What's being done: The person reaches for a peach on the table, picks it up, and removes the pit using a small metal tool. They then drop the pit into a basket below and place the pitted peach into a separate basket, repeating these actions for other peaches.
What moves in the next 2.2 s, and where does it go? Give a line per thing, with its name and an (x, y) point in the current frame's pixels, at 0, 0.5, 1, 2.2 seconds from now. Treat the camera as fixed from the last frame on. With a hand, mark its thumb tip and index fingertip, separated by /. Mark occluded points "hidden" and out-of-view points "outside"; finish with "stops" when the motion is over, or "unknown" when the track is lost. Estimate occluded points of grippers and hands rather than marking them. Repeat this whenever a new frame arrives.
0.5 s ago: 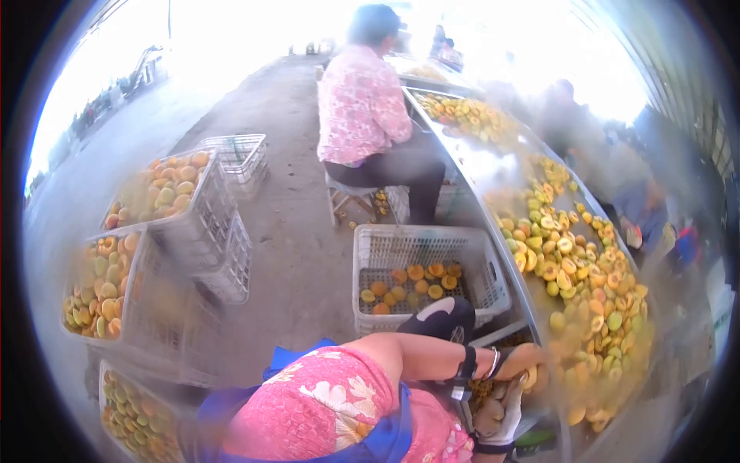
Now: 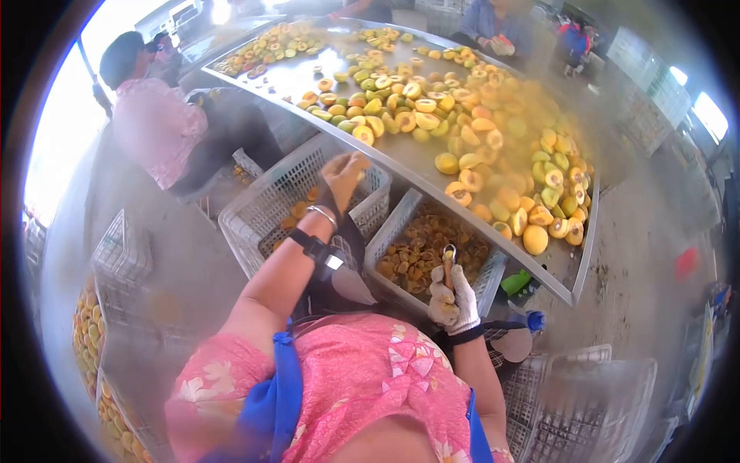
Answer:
small metal pitting tool: (449, 262) (451, 261) (453, 236) (426, 256)
yellow peach half: (458, 193) (463, 197) (441, 190) (431, 248)
left hand: (359, 156)/(367, 161) (460, 197)/(452, 178) (433, 167)/(451, 173) (451, 215)/(448, 251)
right hand: (462, 265)/(441, 277) (454, 264)/(438, 277) (453, 250)/(444, 255) (426, 261)/(415, 266)

